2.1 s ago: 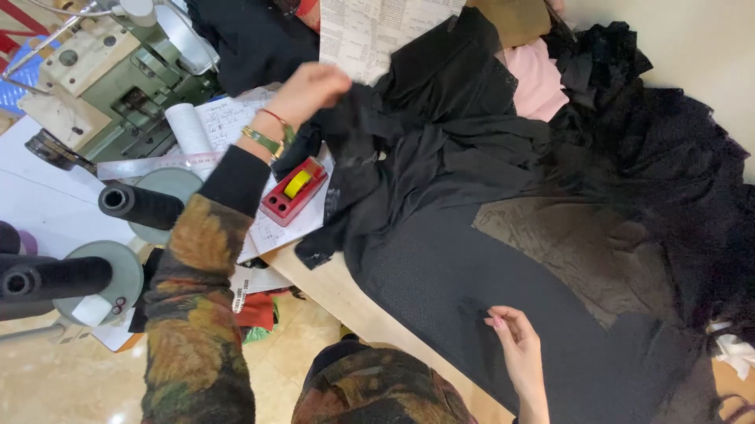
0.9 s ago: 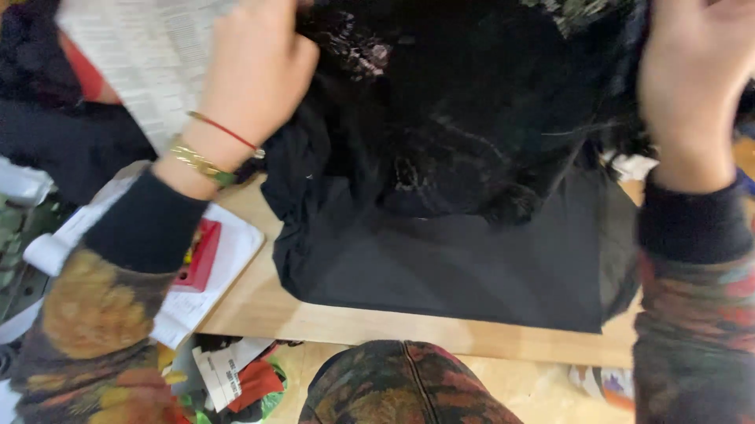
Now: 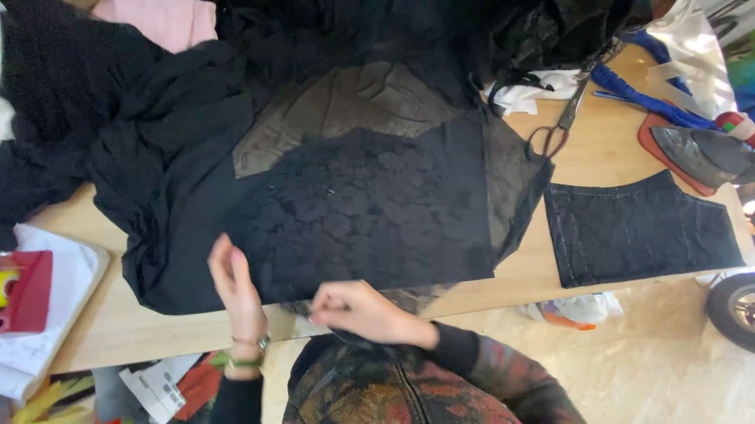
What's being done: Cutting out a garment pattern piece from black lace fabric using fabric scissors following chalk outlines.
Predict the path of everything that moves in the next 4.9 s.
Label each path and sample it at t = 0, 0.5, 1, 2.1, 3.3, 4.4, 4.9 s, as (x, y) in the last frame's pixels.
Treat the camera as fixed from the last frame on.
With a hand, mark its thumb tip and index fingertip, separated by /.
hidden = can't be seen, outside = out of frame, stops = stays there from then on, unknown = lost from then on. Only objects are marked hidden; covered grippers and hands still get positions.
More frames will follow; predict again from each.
chalk-marked black lace piece: (360, 218) (350, 223) (357, 219) (322, 91) (327, 241) (322, 244) (324, 250)
left hand: (234, 256)/(225, 240) (353, 329)/(344, 300) (352, 315)/(347, 313) unknown
right hand: (316, 322)/(317, 320) (456, 231)/(460, 232) (462, 245)/(475, 252) (547, 92)/(526, 53) (423, 195)/(431, 186) (443, 247)/(451, 242) (440, 238)/(443, 242)

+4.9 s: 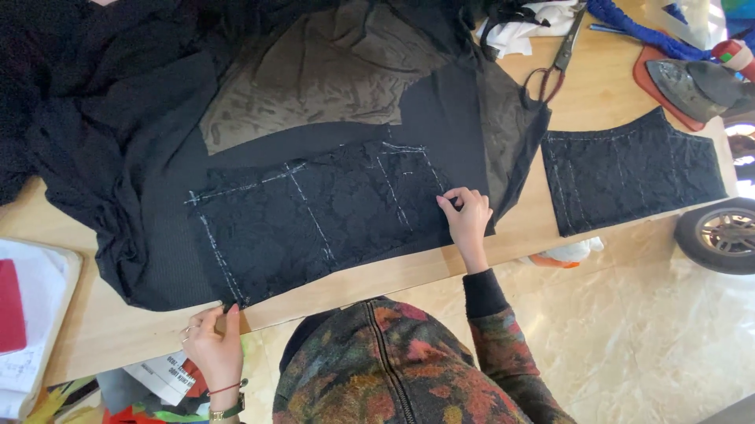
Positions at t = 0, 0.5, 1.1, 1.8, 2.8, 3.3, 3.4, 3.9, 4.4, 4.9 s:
chalk-marked black lace piece: (321, 221) (330, 221) (335, 120) (355, 208) (354, 214) (352, 205) stops
left hand: (236, 309)/(226, 310) (217, 298)/(213, 298) (125, 165)/(122, 182) (243, 271)/(227, 264) (250, 208)/(229, 200) (234, 184)/(218, 173) (238, 187)/(220, 174) (246, 205)/(223, 202) (255, 180)/(242, 177) (245, 178)/(219, 171)
right hand: (440, 197)/(444, 201) (464, 196)/(473, 193) (565, 99)/(580, 88) (480, 219)/(480, 211) (409, 143)/(410, 131) (411, 129)/(415, 124) (409, 128)/(412, 121) (406, 132)/(413, 123) stops

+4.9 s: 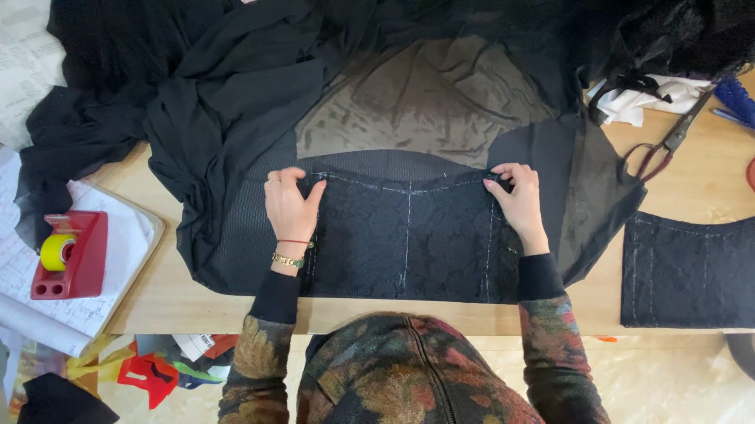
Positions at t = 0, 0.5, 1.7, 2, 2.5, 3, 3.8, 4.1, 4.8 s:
chalk-marked black lace piece: (413, 238) (413, 238) (416, 242) (413, 242) (416, 245) (415, 242) (419, 244) (432, 246) (433, 242)
left hand: (323, 186)/(302, 174) (318, 182)/(308, 161) (302, 244)/(292, 245) (303, 242)/(296, 245) (306, 244)/(299, 245) (306, 247)/(297, 252) (311, 245)/(302, 248) (324, 247)/(315, 248) (322, 248)/(310, 252)
right hand: (486, 182)/(495, 173) (486, 183)/(495, 173) (573, 294)/(565, 289) (541, 292)/(541, 294) (535, 292)/(543, 297) (530, 285)/(548, 284) (536, 278)/(547, 276) (557, 286)/(565, 286) (581, 291)/(570, 283)

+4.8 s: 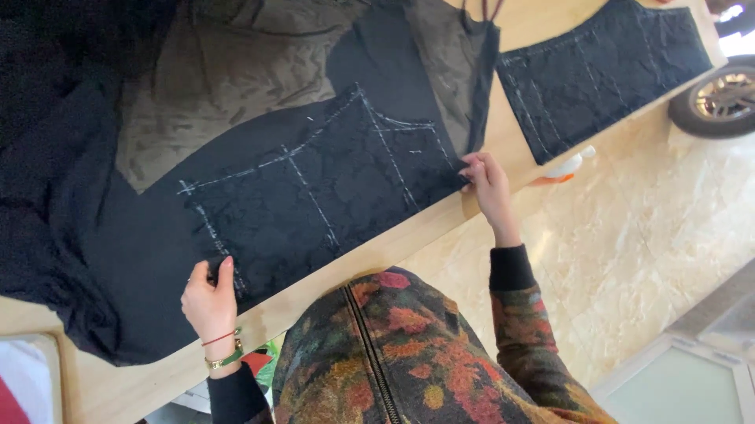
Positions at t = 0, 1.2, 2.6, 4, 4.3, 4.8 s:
left hand: (228, 263)/(220, 273) (226, 258)/(218, 281) (223, 259)/(217, 279) (241, 293)/(219, 291) (244, 297)/(221, 294) (283, 266)/(270, 264)
right hand: (478, 160)/(466, 159) (493, 138)/(494, 134) (491, 148)/(498, 140) (352, 156)/(347, 141) (352, 156)/(350, 141) (341, 164)/(340, 153)

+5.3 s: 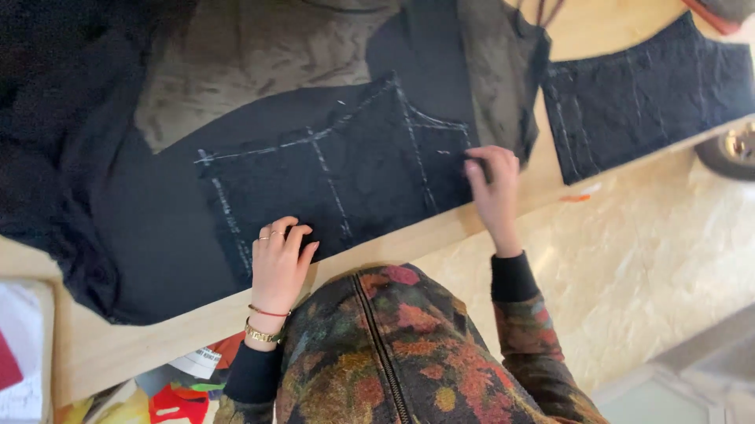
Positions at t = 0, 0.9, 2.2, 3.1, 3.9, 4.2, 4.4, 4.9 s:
red-handled fabric scissors: (543, 9) (543, 9) (543, 9) outside (541, 288) (526, 272) (524, 263) (531, 265)
left hand: (316, 243)/(307, 235) (450, 221)/(458, 203) (424, 170)/(419, 152) (424, 191)/(418, 173) (462, 241)/(476, 212) (459, 243)/(474, 212) (462, 238)/(478, 208) (471, 233)/(488, 195)
right hand: (466, 163)/(466, 154) (514, 199)/(517, 192) (437, 110)/(434, 93) outside (585, 293)/(522, 290) (566, 280)/(509, 290) (555, 273)/(504, 274) (562, 272)/(512, 265)

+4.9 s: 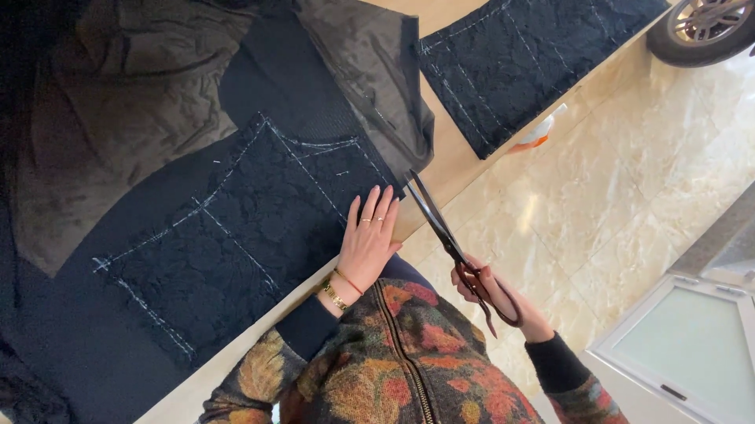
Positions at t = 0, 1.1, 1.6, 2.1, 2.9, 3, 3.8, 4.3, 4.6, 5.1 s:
red-handled fabric scissors: (460, 259) (456, 261) (457, 266) (463, 265) (452, 254) (451, 254) (430, 230) (426, 223) (411, 211) (401, 206)
left hand: (398, 243)/(397, 203) (394, 247)/(394, 208) (397, 209)/(388, 205) (387, 203)/(381, 209) (391, 206)/(384, 207) (390, 207)/(383, 208) (385, 210)/(382, 209) stops
right hand: (485, 262)/(444, 264) (468, 273)/(439, 253) (477, 283)/(444, 261) (484, 281)/(449, 262) (462, 264)/(437, 251) (460, 263)/(436, 259) (440, 242)/(418, 252) (440, 237)/(418, 243) (427, 228)/(408, 234) (419, 217)/(405, 235)

